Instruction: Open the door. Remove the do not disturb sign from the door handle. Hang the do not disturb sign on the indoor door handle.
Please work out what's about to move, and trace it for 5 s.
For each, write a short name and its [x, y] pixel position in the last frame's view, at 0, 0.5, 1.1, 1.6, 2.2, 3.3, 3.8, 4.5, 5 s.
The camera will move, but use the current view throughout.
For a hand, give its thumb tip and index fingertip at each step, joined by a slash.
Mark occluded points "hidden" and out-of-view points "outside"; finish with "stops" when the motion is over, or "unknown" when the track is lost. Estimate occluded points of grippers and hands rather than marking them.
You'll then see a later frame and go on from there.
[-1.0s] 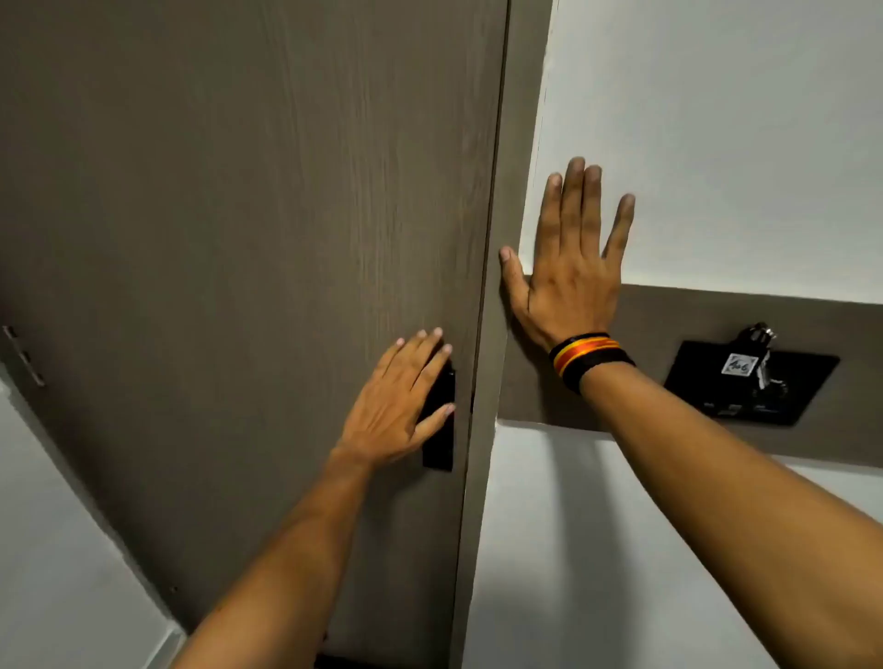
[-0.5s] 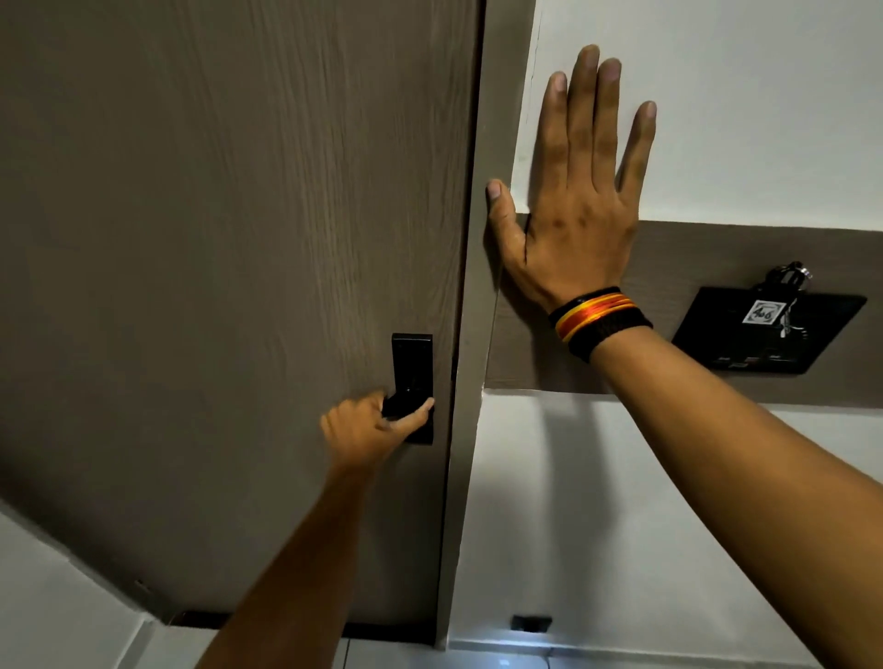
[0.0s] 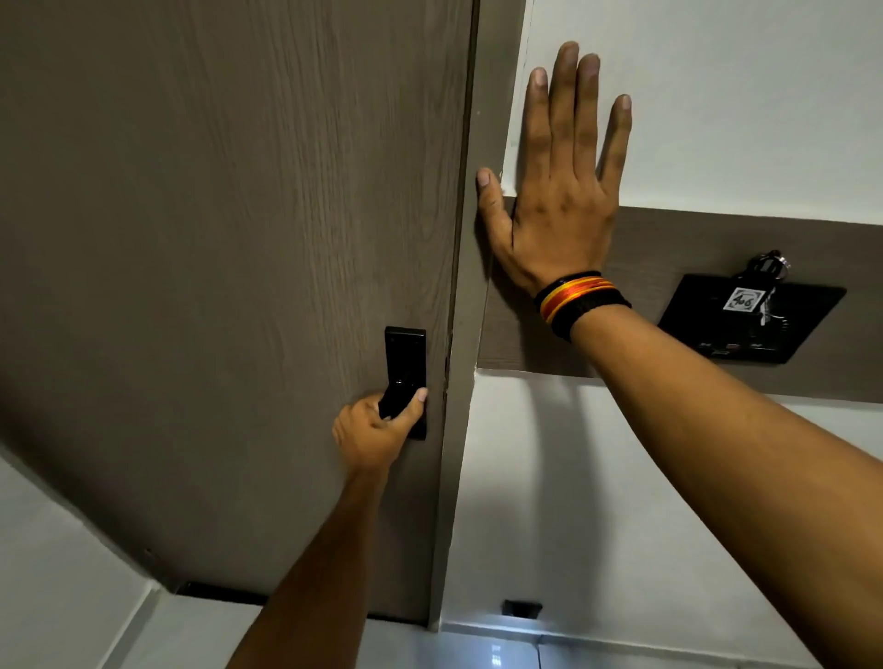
brown wooden door: [248, 262] [191, 269] [66, 348] outside outside [131, 322] [170, 285] [201, 228] [204, 214]
white do not disturb sign: hidden hidden hidden hidden hidden [477, 384] [567, 318] [559, 311] [549, 309]
left hand: [425, 395]/[391, 432] [397, 448]/[354, 494] [280, 619]/[204, 630] outside outside [333, 569]/[230, 589] [410, 437]/[347, 475] [418, 383]/[377, 417] [419, 374]/[382, 411]
right hand: [483, 160]/[551, 72] [507, 321]/[501, 281] [374, 586]/[354, 539] outside [183, 612]/[125, 566] [448, 338]/[474, 364] [541, 281]/[560, 302] [537, 287]/[561, 301] [529, 290]/[552, 300]

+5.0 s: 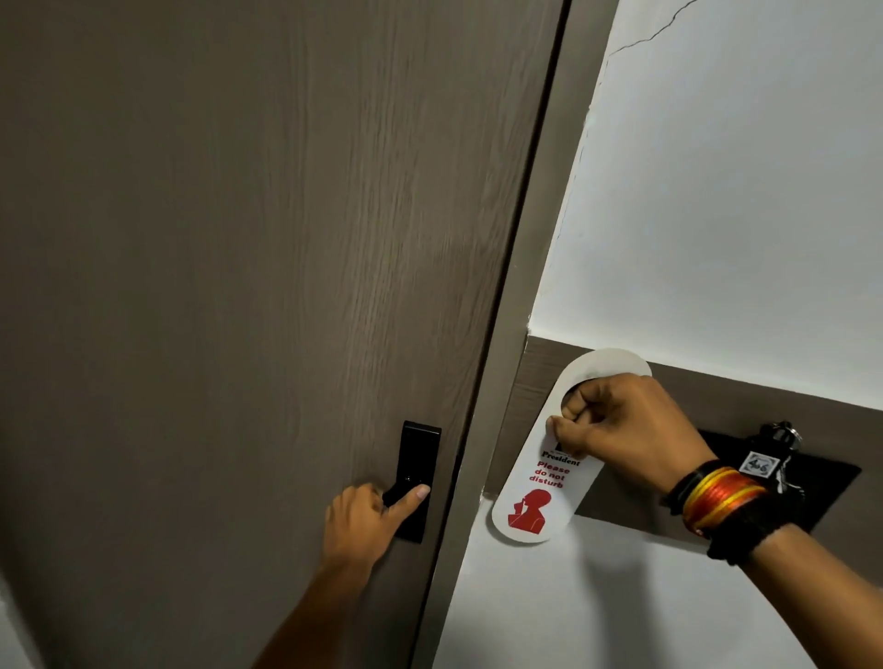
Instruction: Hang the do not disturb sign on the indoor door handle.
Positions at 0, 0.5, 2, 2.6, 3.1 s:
brown wooden door: [255, 310] [241, 306] [252, 167] [252, 167] hidden
white do not disturb sign: [566, 447] [563, 449] [688, 488] outside outside
left hand: [424, 490]/[378, 523] [420, 472]/[349, 491] [629, 489]/[643, 506] outside outside
right hand: [547, 425]/[569, 438] [548, 425]/[568, 439] [757, 502]/[737, 503] outside outside

